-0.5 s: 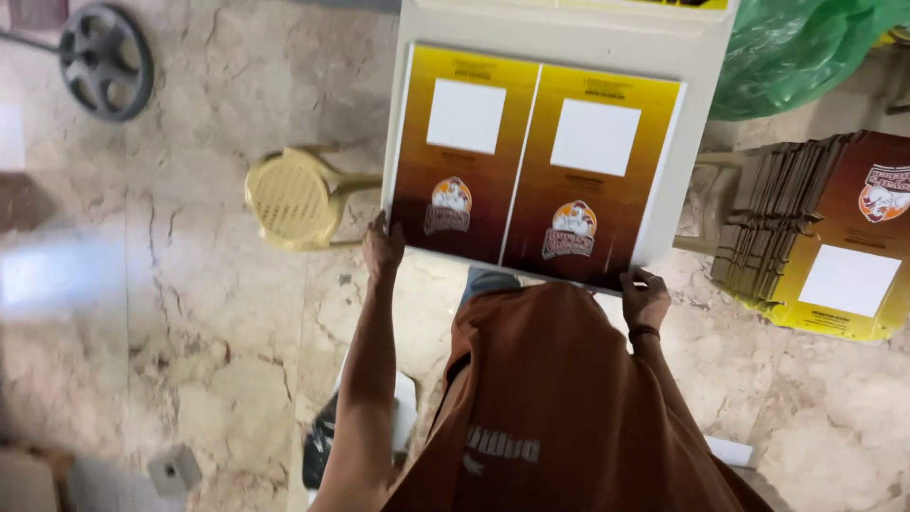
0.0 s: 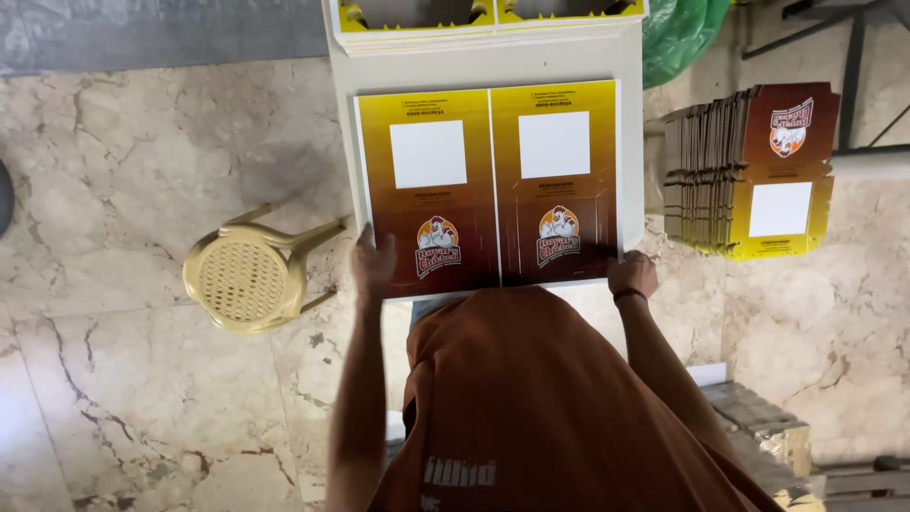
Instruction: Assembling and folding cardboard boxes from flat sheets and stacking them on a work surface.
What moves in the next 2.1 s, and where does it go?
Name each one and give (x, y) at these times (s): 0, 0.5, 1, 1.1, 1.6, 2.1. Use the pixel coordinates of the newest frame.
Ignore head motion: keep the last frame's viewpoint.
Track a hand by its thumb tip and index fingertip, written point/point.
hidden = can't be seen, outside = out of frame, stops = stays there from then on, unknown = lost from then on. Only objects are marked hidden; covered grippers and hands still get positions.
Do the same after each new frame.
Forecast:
left hand: (391, 236)/(370, 225) (460, 277)/(456, 240) (449, 277)/(439, 242) (445, 276)/(434, 240) (395, 274)/(374, 243) (392, 277)/(378, 260)
right hand: (614, 261)/(620, 259) (618, 260)/(624, 262) (616, 259)/(625, 260) (616, 257)/(627, 261) (615, 239)/(626, 243) (602, 255)/(604, 255)

